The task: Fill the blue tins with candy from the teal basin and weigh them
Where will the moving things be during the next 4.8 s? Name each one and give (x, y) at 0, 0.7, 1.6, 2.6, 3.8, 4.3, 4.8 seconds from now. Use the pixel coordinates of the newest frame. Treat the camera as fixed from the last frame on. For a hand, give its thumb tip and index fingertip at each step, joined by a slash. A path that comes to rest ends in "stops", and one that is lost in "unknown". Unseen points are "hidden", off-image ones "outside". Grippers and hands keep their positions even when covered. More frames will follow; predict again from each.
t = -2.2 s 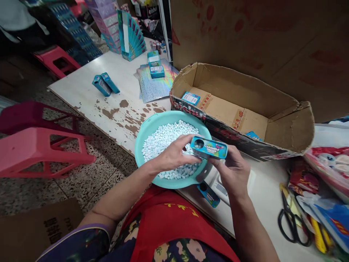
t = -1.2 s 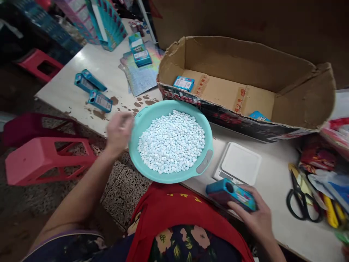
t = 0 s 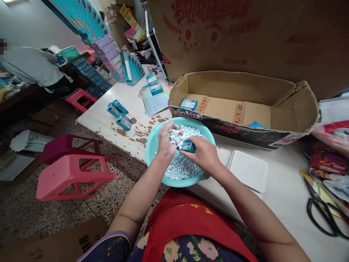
blue candy tin: (188, 146) (188, 144) (192, 144) (203, 141) (186, 142) stops
left hand: (175, 121)/(172, 126) (179, 118)/(177, 124) (184, 119)/(187, 125) (183, 144)/(181, 145) (177, 120)/(171, 122) (176, 118)/(171, 121) (176, 115)/(175, 123)
right hand: (181, 151)/(185, 142) (181, 148)/(184, 139) (186, 148)/(190, 138) (197, 143)/(202, 134) (181, 146)/(185, 137) stops

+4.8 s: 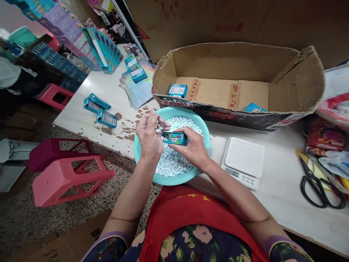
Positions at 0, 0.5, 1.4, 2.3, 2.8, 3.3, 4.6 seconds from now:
blue candy tin: (173, 138) (176, 138) (189, 140) (257, 155) (257, 155) (213, 136) (255, 154)
left hand: (156, 109)/(158, 118) (148, 109)/(152, 120) (159, 118)/(160, 122) (175, 150)/(172, 147) (174, 149)/(173, 146) (175, 123)/(187, 124) (177, 144)/(176, 138)
right hand: (170, 144)/(172, 134) (171, 144)/(176, 134) (187, 150)/(194, 135) (298, 175)/(300, 172) (282, 171)/(296, 164) (218, 145)/(220, 134) (266, 163)/(271, 153)

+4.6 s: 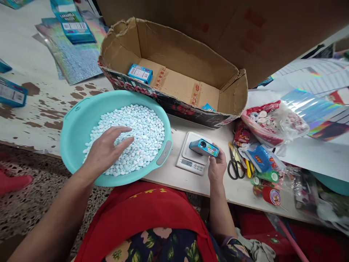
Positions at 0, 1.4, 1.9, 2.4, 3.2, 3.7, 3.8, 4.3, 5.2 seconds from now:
blue candy tin: (204, 148) (169, 130) (12, 97) (15, 96) stops
blue candy tin: (141, 74) (141, 74) (141, 74) (153, 79) (165, 133) (139, 138) (137, 136) (133, 134) (136, 131)
left hand: (133, 138)/(132, 132) (140, 141)/(138, 112) (16, 98)/outside (69, 109)/(64, 99) (145, 135)/(140, 132) (103, 103)/(103, 102) (104, 101)/(103, 99) (114, 100)/(112, 102) (117, 94)/(118, 100)
right hand: (210, 155)/(215, 147) (166, 140)/(173, 127) (150, 71)/(152, 60) (148, 84)/(149, 74) (162, 131)/(169, 120) (129, 144)/(135, 132) (127, 142)/(133, 131) (122, 143)/(132, 131) (126, 137)/(133, 126)

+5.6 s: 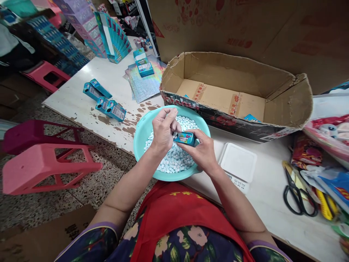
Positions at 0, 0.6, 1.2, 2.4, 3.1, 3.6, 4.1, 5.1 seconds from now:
blue candy tin: (184, 138) (199, 133) (183, 140) (181, 137) (180, 139) (186, 138) (247, 157) (247, 159)
left hand: (178, 107)/(176, 114) (191, 143)/(189, 140) (164, 115)/(164, 120) (170, 108)/(166, 115) (172, 108)/(168, 116) (172, 123)/(173, 125) (181, 157)/(178, 147) (175, 142)/(172, 141)
right hand: (179, 142)/(183, 133) (195, 136)/(202, 127) (178, 144)/(184, 135) (173, 144)/(179, 134) (174, 144)/(179, 134) (183, 145)/(190, 132) (246, 157)/(257, 153) (288, 172)/(290, 172)

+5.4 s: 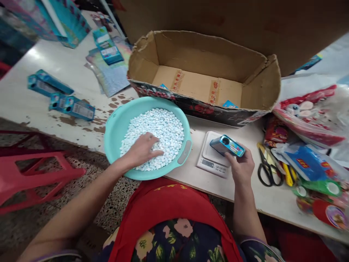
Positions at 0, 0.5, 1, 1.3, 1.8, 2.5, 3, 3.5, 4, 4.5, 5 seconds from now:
blue candy tin: (227, 147) (194, 134) (158, 137) (159, 139) (166, 137) (206, 143) (226, 151) (226, 151) (226, 152) (200, 130) (182, 127)
left hand: (161, 150)/(158, 145) (133, 123)/(136, 128) (115, 101)/(131, 120) (124, 102)/(135, 119) (144, 119)/(144, 120) (152, 135)/(152, 129) (159, 150)/(157, 142) (160, 151)/(157, 143) (158, 149)/(158, 145) (149, 113)/(166, 115) (152, 119)/(162, 118)
right hand: (227, 153)/(236, 146) (191, 142)/(197, 133) (154, 146)/(158, 136) (154, 145)/(158, 136) (164, 144)/(169, 136) (203, 147)/(210, 137) (233, 160)/(245, 149) (254, 161)/(253, 159) (241, 162)/(246, 155) (204, 138)/(208, 126) (182, 134)/(183, 123)

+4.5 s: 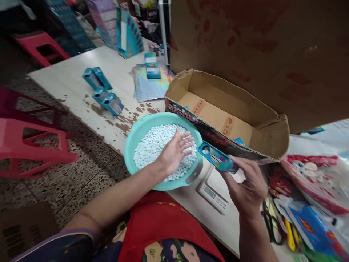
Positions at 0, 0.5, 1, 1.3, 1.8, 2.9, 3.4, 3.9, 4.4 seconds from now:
blue candy tin: (216, 157) (200, 149) (235, 174) (234, 183) (234, 182) (218, 160) (163, 130) (120, 108) (120, 108)
blue candy tin: (239, 142) (239, 142) (239, 142) (239, 142) (239, 142) (239, 142) (239, 142) (243, 132) (228, 163)
left hand: (180, 129)/(191, 134) (178, 134)/(186, 136) (164, 148)/(165, 141) (164, 163)/(166, 157) (163, 160)/(164, 156) (175, 161)/(181, 141) unknown
right hand: (221, 166)/(228, 157) (202, 156)/(206, 147) (235, 182)/(242, 178) (234, 191)/(243, 187) (261, 207)/(255, 201) (213, 168)/(221, 159) (239, 123)/(243, 118) (239, 136)/(244, 131) (221, 165)/(227, 157)

